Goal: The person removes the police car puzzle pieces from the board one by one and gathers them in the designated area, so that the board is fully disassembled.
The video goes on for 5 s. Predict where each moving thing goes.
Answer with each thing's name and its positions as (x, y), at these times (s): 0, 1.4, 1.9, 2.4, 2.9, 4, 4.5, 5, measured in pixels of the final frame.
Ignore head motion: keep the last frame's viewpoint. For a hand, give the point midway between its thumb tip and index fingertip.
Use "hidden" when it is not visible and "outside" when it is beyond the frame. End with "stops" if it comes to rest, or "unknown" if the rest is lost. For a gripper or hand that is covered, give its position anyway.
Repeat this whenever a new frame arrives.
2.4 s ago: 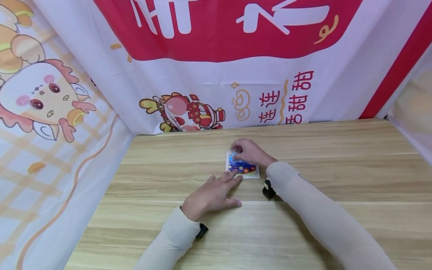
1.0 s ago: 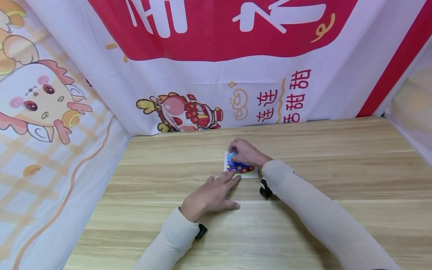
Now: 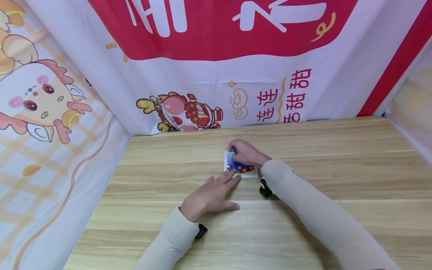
light blue corner puzzle piece: (231, 156) (231, 155) (231, 153) (238, 149) (261, 140) (270, 136) stops
right hand: (227, 156) (227, 153) (228, 151) (235, 146) (257, 136) (266, 131) stops

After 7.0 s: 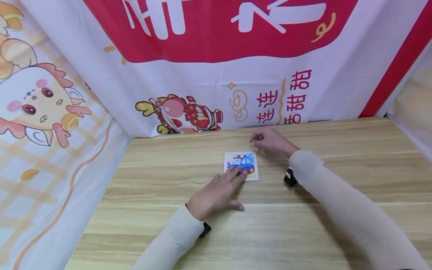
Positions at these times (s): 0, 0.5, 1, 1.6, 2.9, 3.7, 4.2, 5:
right hand: (249, 143) (238, 150) (234, 156) stops

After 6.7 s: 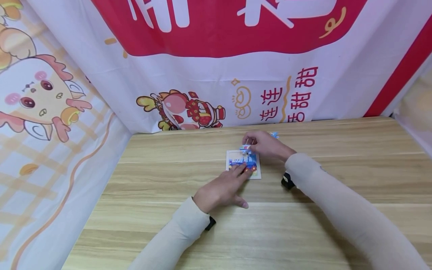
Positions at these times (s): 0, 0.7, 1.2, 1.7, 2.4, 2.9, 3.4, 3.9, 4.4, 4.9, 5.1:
puzzle piece with red siren: (246, 148) (267, 140) (282, 135) (293, 134) stops
right hand: (242, 147) (263, 137) (280, 132) (290, 131) (290, 130) (289, 131) stops

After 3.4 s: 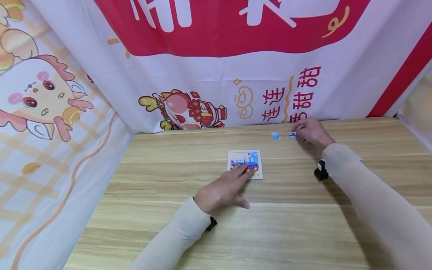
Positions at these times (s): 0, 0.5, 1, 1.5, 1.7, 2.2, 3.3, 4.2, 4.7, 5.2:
right hand: (291, 132) (290, 134) (290, 134) (291, 134) (290, 134) (268, 140) (247, 157) stops

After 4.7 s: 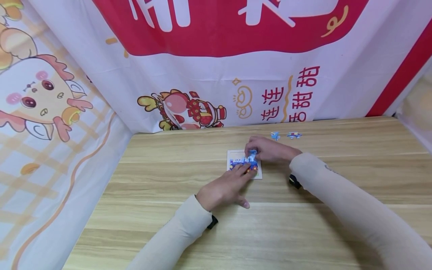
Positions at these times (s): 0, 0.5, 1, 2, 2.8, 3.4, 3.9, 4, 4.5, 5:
blue corner puzzle piece with car window: (252, 154) (252, 154) (252, 153) (264, 144) (296, 133) (309, 134) stops
right hand: (247, 158) (246, 157) (245, 153) (258, 143) (291, 132) (305, 131) stops

